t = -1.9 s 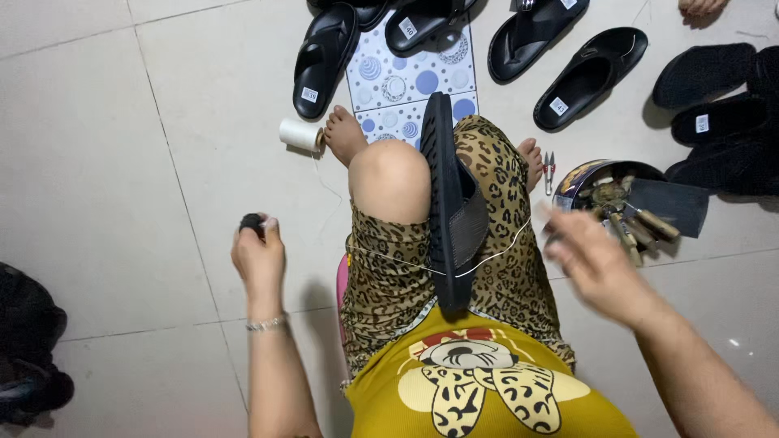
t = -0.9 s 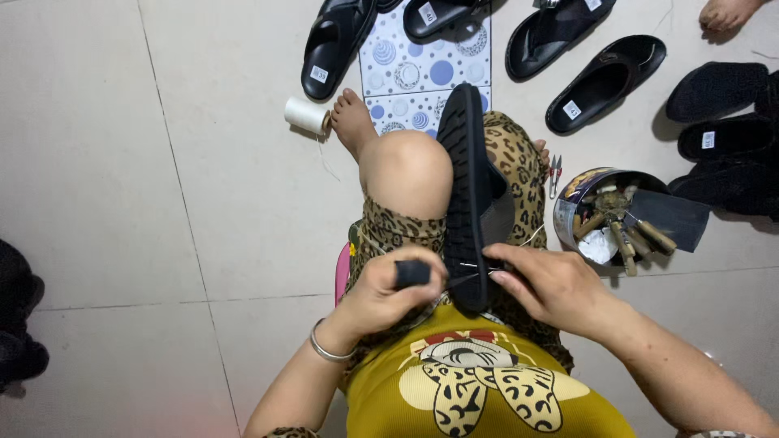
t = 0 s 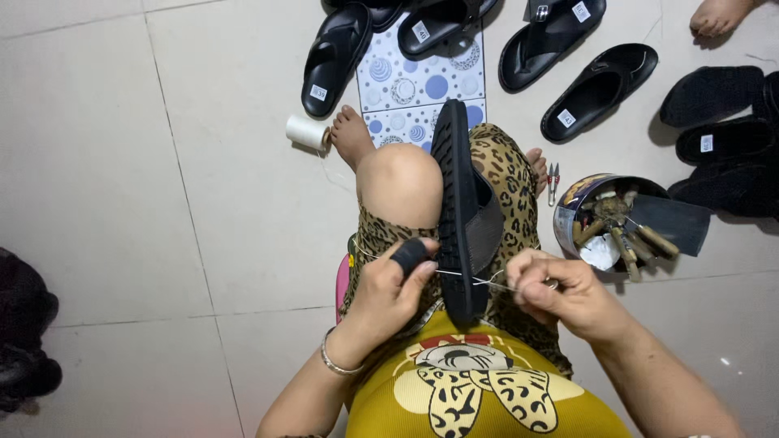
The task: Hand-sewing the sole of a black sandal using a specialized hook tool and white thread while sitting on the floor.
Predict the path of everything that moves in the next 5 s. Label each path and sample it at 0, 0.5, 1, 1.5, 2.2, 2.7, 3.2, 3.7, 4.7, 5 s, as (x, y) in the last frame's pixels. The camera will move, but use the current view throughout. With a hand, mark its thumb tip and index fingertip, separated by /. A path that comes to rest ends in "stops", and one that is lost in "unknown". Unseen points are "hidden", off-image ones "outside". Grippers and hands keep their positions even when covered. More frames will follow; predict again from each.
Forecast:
hook awl: (533, 286) (542, 247) (668, 226) (531, 300) (505, 263) (492, 275) (477, 266) (486, 273) (509, 292) (490, 278)
white sewing thread: (477, 281) (482, 270) (478, 284) (454, 271) (458, 267) (468, 252) (468, 252) (447, 265) (471, 273) (463, 274)
left hand: (431, 265)/(436, 247) (424, 276)/(429, 261) (395, 255)/(423, 248) (294, 155)/(308, 141) (373, 231)/(359, 218) (464, 302)/(447, 232) (471, 294)/(450, 227) (429, 286)/(432, 279) (450, 285)/(433, 248) (432, 290)/(401, 295)
right hand: (527, 291)/(523, 303) (524, 254)/(519, 240) (664, 227)/(674, 202) (515, 310)/(495, 324) (524, 288)/(491, 256) (527, 292)/(482, 270) (473, 273)/(473, 255) (488, 282)/(474, 239) (513, 312)/(511, 321) (491, 276)/(486, 268)

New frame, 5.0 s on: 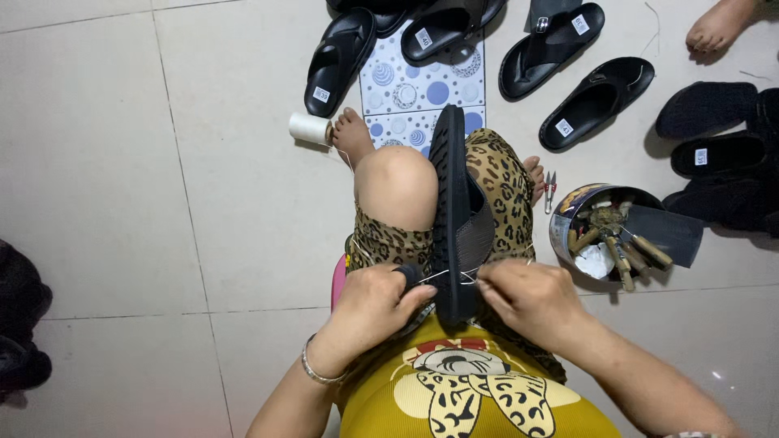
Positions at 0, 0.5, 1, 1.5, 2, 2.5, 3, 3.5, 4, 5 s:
hook awl: (487, 282) (509, 301) (538, 324) (494, 254) (511, 255) (490, 274) (480, 269) (492, 277) (533, 272) (545, 250)
white sewing thread: (460, 276) (479, 274) (461, 270) (441, 273) (459, 271) (467, 271) (467, 271) (404, 269) (484, 274) (484, 262)
left hand: (429, 291)/(398, 296) (348, 270)/(377, 269) (285, 147)/(302, 138) (273, 157)/(290, 162) (348, 230)/(342, 207) (465, 314)/(447, 229) (455, 299)/(443, 243) (460, 290)/(468, 267) (475, 297)/(447, 219) (477, 294)/(430, 224)

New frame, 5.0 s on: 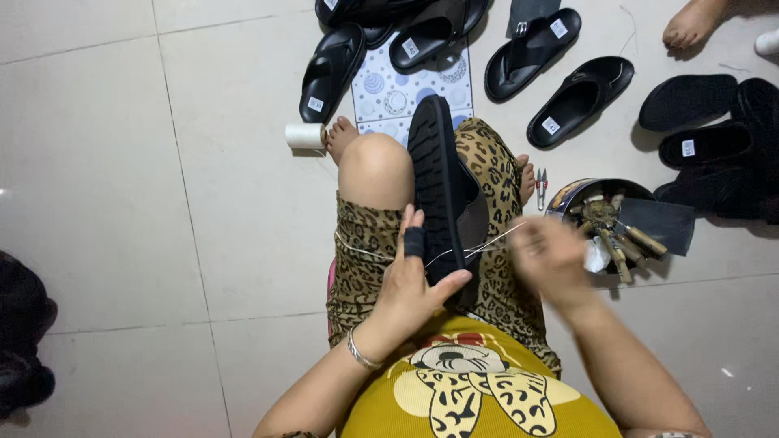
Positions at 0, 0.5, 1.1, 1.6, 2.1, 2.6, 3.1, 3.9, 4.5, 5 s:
hook awl: (533, 235) (559, 257) (481, 239) (477, 256) (471, 255) (469, 247) (481, 255) (519, 260) (461, 255) (618, 219)
white sewing thread: (475, 251) (458, 263) (430, 261) (433, 246) (443, 246) (443, 246) (442, 255) (461, 254) (420, 241) (462, 257)
left hand: (465, 274)/(418, 210) (381, 226)/(398, 232) (278, 166)/(295, 169) (372, 228)/(361, 192) (448, 287)/(431, 212) (440, 278)/(425, 229) (454, 271)/(450, 255) (478, 284)/(467, 303) (398, 259)/(401, 235) (407, 284)/(371, 305)
right hand: (525, 229)/(526, 225) (541, 239)/(541, 216) (471, 229)/(463, 250) (496, 266)/(470, 245) (496, 274)/(464, 248) (467, 248)/(453, 216) (487, 264)/(469, 234) (509, 266)/(501, 258) (458, 254)/(456, 246) (613, 211)/(618, 213)

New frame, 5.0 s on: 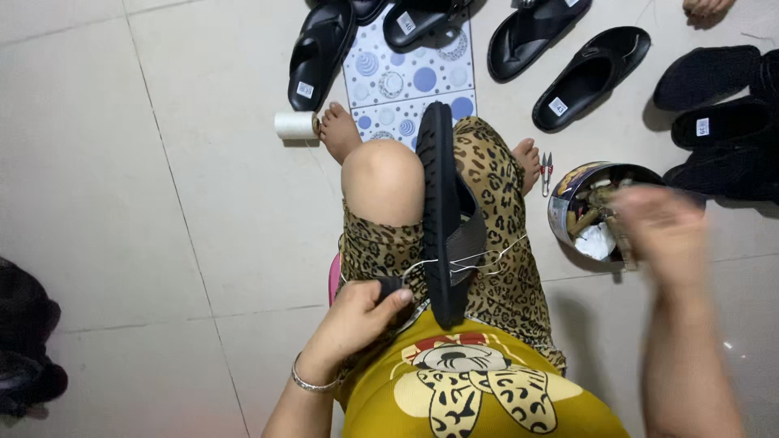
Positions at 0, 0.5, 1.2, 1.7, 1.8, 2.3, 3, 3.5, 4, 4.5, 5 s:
hook awl: (627, 219) (590, 245) (513, 300) (592, 182) (567, 219) (476, 261) (476, 262) (512, 265) (514, 241) (508, 271) (522, 229)
white sewing thread: (463, 263) (467, 262) (438, 262) (451, 265) (451, 264) (459, 256) (440, 268) (467, 263) (456, 256) (452, 258) (461, 247)
left hand: (407, 294)/(369, 316) (381, 306)/(343, 325) (259, 124)/(277, 114) (258, 185)/(251, 194) (252, 191)/(244, 190) (445, 289)/(433, 219) (416, 288)/(417, 266) (429, 266)/(427, 242) (485, 288)/(470, 304) (471, 333)/(438, 333) (408, 259)/(413, 231)
right hand: (622, 210)/(627, 212) (717, 181)/(724, 180) (486, 302)/(468, 310) (571, 193)/(581, 163) (560, 229)/(548, 193) (496, 273)/(462, 256) (474, 265)/(464, 241) (535, 277)/(498, 244) (499, 254)/(495, 253) (483, 280)/(487, 280) (535, 210)/(539, 205)

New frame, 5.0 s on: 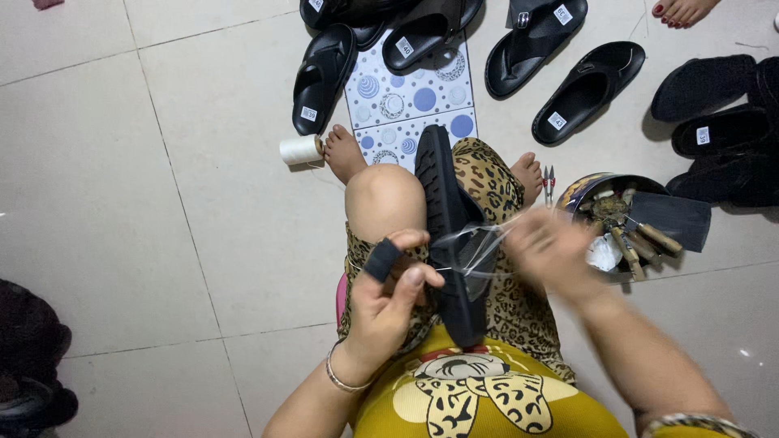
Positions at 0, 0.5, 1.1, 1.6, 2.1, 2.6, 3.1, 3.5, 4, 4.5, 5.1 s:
hook awl: (528, 241) (590, 259) (506, 235) (495, 272) (480, 267) (486, 263) (506, 269) (529, 255) (533, 259) (532, 227) (705, 182)
white sewing thread: (469, 262) (467, 284) (449, 265) (454, 269) (463, 263) (442, 266) (461, 272) (466, 261) (470, 258) (476, 249) (471, 262)
left hand: (417, 278)/(421, 249) (387, 282)/(414, 266) (283, 178)/(297, 170) (389, 268)/(375, 226) (456, 301)/(435, 233) (434, 285)/(427, 259) (452, 280)/(451, 265) (421, 265)/(423, 245) (413, 276)/(416, 254) (434, 287)/(433, 264) (358, 263)/(382, 262)
right hand: (541, 222)/(545, 217) (568, 257)/(562, 227) (516, 241)/(508, 275) (516, 289)/(484, 257) (506, 286)/(473, 261) (485, 266)/(472, 240) (530, 285)/(493, 257) (540, 266)/(526, 265) (530, 267)/(528, 257) (519, 210)/(522, 211) (700, 189)/(711, 171)

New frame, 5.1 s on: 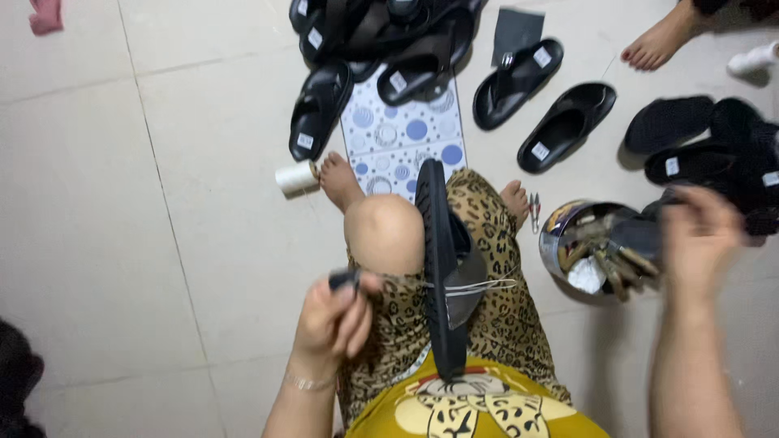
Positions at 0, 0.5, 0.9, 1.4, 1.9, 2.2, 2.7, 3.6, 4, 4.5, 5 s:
black sandal with textured strap: (447, 269) (447, 269) (447, 269) (444, 263) (432, 246) (413, 263) (441, 299) (440, 300) (437, 293) (436, 295) (441, 292)
hook awl: (676, 209) (518, 308) (521, 238) (546, 262) (678, 282) (522, 335) (471, 338) (463, 334) (456, 332) (460, 333) (562, 328)
white sewing thread: (469, 288) (433, 268) (443, 273) (482, 298) (568, 369) (568, 369) (568, 369) (568, 369) (568, 369) (412, 341) (466, 329)
left hand: (358, 289)/(382, 289) (247, 177)/(260, 163) (255, 205)/(278, 208) (455, 322)/(415, 259) (456, 321)/(409, 260) (426, 333)/(379, 275) (448, 377)/(422, 317) (437, 361)/(429, 287) (439, 356)/(434, 289) (402, 364)/(409, 362) (423, 330)/(417, 309)
right hand: (672, 216)/(680, 200) (493, 306)/(478, 319) (521, 232)/(513, 245) (547, 260)/(546, 233) (672, 263)/(682, 250) (498, 324)/(491, 287) (463, 343)/(446, 300) (488, 347)/(462, 334) (469, 342)/(451, 333) (460, 338)/(452, 316) (558, 340)/(527, 299)

